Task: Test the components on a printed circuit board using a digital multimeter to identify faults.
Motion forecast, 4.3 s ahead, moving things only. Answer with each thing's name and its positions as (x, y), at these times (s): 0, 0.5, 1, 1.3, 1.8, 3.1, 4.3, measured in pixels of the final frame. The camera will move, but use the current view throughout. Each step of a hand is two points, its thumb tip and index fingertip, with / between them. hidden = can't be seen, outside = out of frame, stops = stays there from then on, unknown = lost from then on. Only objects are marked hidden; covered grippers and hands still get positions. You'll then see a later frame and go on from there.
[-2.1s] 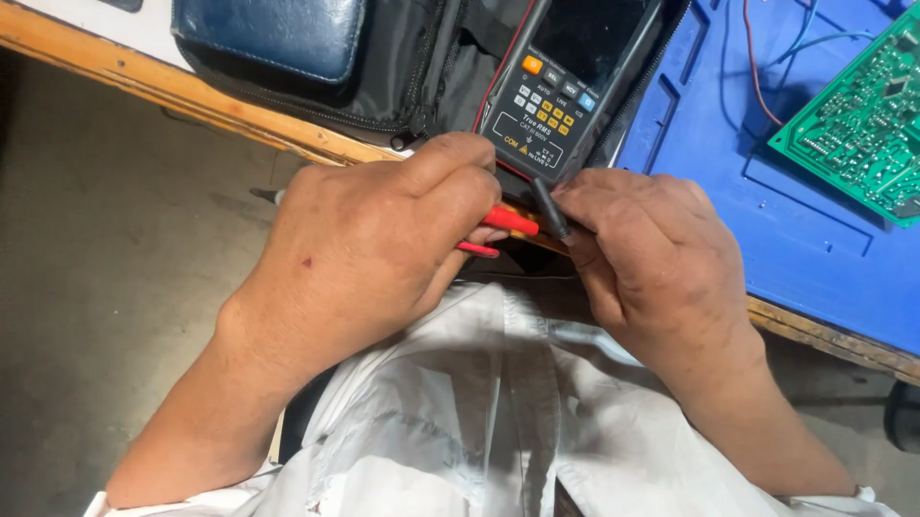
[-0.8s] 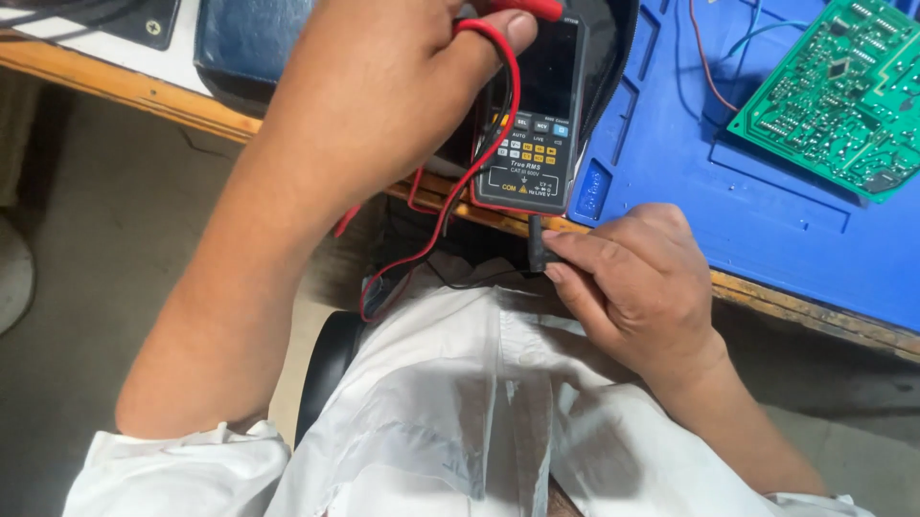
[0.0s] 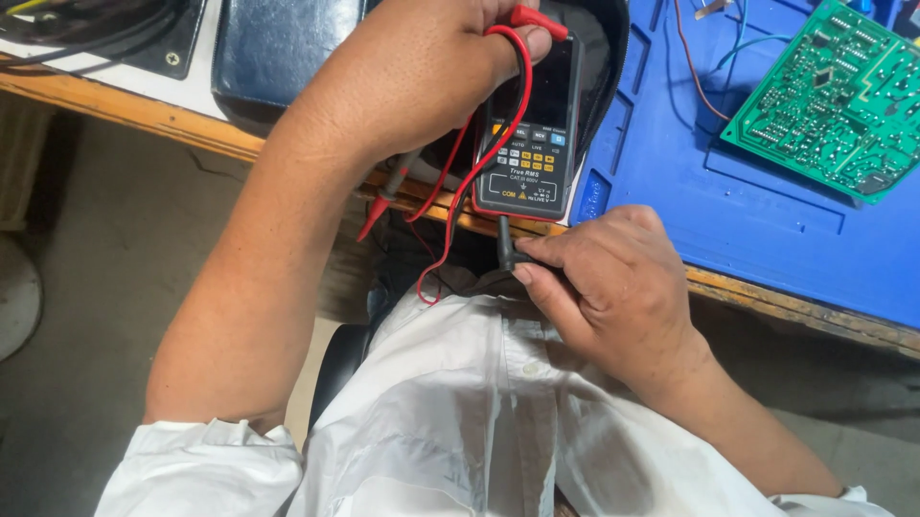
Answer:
black and red digital multimeter: (529, 124) (540, 127) (566, 119) (587, 116) (581, 121) (577, 115) (606, 119)
red test lead with probe: (503, 129) (517, 132) (531, 123) (538, 118) (537, 120) (524, 120) (546, 133)
black test lead with probe: (506, 250) (535, 252) (542, 258) (572, 259) (574, 264) (567, 260) (576, 248)
small red probe cap: (364, 233) (395, 242) (415, 233) (425, 230) (426, 229) (419, 222) (465, 224)
left hand: (535, 38)/(524, 72) (551, 25)/(549, 61) (567, 14)/(533, 57) (548, 22)/(519, 81) (572, 9)/(537, 64) (457, 82)/(438, 98) (508, 25)/(468, 34)
right hand: (521, 261)/(527, 250) (534, 269)/(529, 249) (559, 253)/(517, 261) (589, 250)/(544, 258) (594, 256)/(548, 265) (588, 249)/(550, 258) (601, 232)/(557, 247)

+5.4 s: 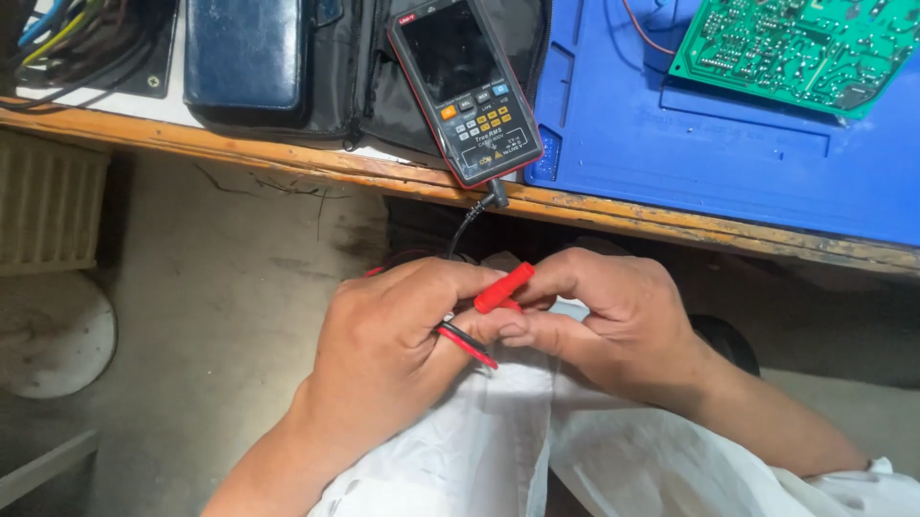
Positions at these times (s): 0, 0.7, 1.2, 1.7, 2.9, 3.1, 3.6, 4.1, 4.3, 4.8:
black and red digital multimeter: (464, 89) (440, 99) (439, 100) (438, 97) (453, 101) (439, 95) (391, 43) (405, 37) (420, 43) (432, 12)
red test lead with probe: (497, 297) (465, 253) (468, 236) (465, 235) (469, 238) (462, 239) (405, 267) (422, 263) (423, 263) (431, 255)
black test lead with probe: (474, 215) (439, 224) (434, 221) (429, 218) (433, 228) (429, 222) (378, 167) (397, 169) (400, 174) (411, 163)
left hand: (512, 320)/(501, 284) (429, 68)/(406, 3) (435, 56)/(410, 4) (435, 31)/outside (453, 30)/(453, 1) (438, 19)/outside (365, 208)/(354, 154) (383, 181)/(377, 141) (380, 186)/(382, 153) (378, 175)/(397, 141)
right hand: (510, 326)/(505, 294) (508, 231)/(503, 212) (500, 233)/(497, 212) (488, 224)/(499, 212) (472, 241)/(506, 191) (475, 237)/(496, 188) (433, 180)/(454, 165) (447, 181)/(480, 175) (448, 195)/(472, 185) (464, 189)/(475, 183)

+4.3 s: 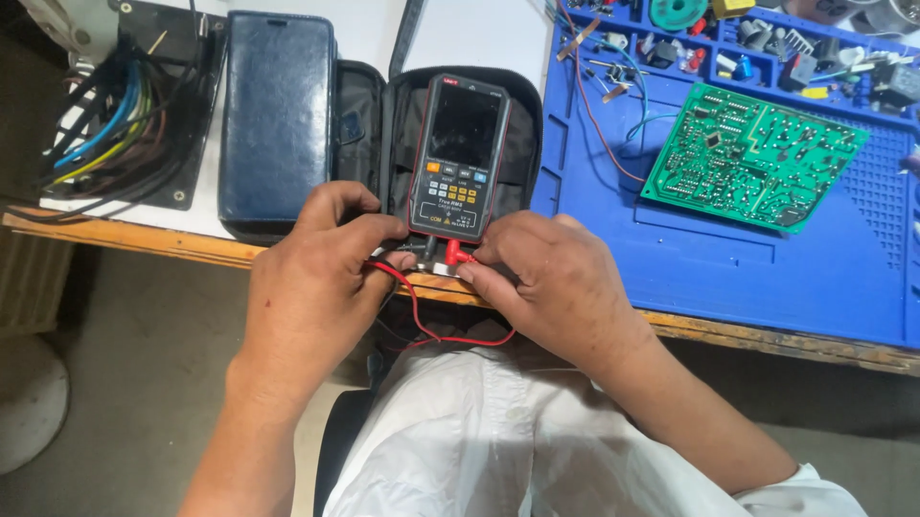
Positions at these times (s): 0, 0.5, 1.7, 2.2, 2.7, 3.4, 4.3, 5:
black and red digital multimeter: (459, 158) (486, 144) (483, 155) (521, 131) stops
red test lead with probe: (438, 335) (449, 328) (444, 323) (467, 334) (453, 288) (822, 369) (783, 332) (790, 341)
black test lead with probe: (417, 250) (431, 243) (412, 249) (403, 256) (330, 293) (832, 348) (783, 313) (791, 326)
small red probe cap: hidden hidden hidden hidden hidden (906, 231) (752, 235) (733, 238)
small black probe cap: hidden hidden hidden hidden hidden (820, 199) (711, 234) (698, 275)
left hand: (398, 261)/(400, 231) (399, 254)/(420, 225) (395, 263)/(396, 242) (389, 282)/(379, 248) (475, 490)/(434, 474) (665, 363)/(685, 319) (684, 240)/(675, 251) (685, 264)/(687, 264)
right hand: (463, 271)/(484, 262) (479, 266)/(489, 261) (467, 291)/(461, 275) (516, 259)/(516, 188) (445, 464)/(390, 428) (764, 331)/(806, 257) (738, 329)/(733, 318) (743, 342)/(728, 346)

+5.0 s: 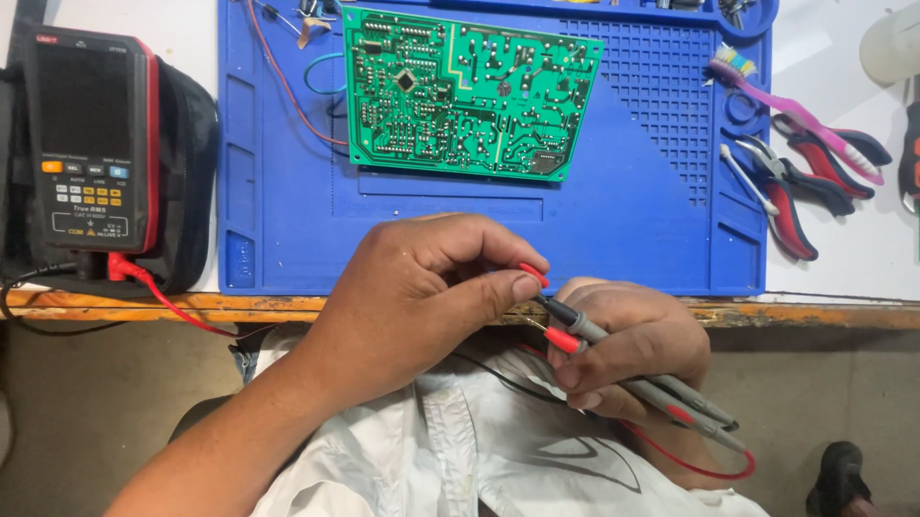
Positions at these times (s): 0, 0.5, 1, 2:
red test lead with probe: (630, 382) (640, 377) (576, 354) (710, 325)
black test lead with probe: (632, 362) (647, 360) (596, 347) (729, 310)
small red probe cap: (533, 273) (386, 214) outside outside
small black probe cap: (540, 297) (395, 244) hidden hidden
left hand: (533, 281)/(541, 277) (380, 228)/(390, 217) (292, 19)/(291, 23) (173, 186)/(97, 170)
right hand: (574, 389)/(566, 389) (586, 391)/(578, 385) (562, 360)/(565, 343) (683, 327)/(700, 328)

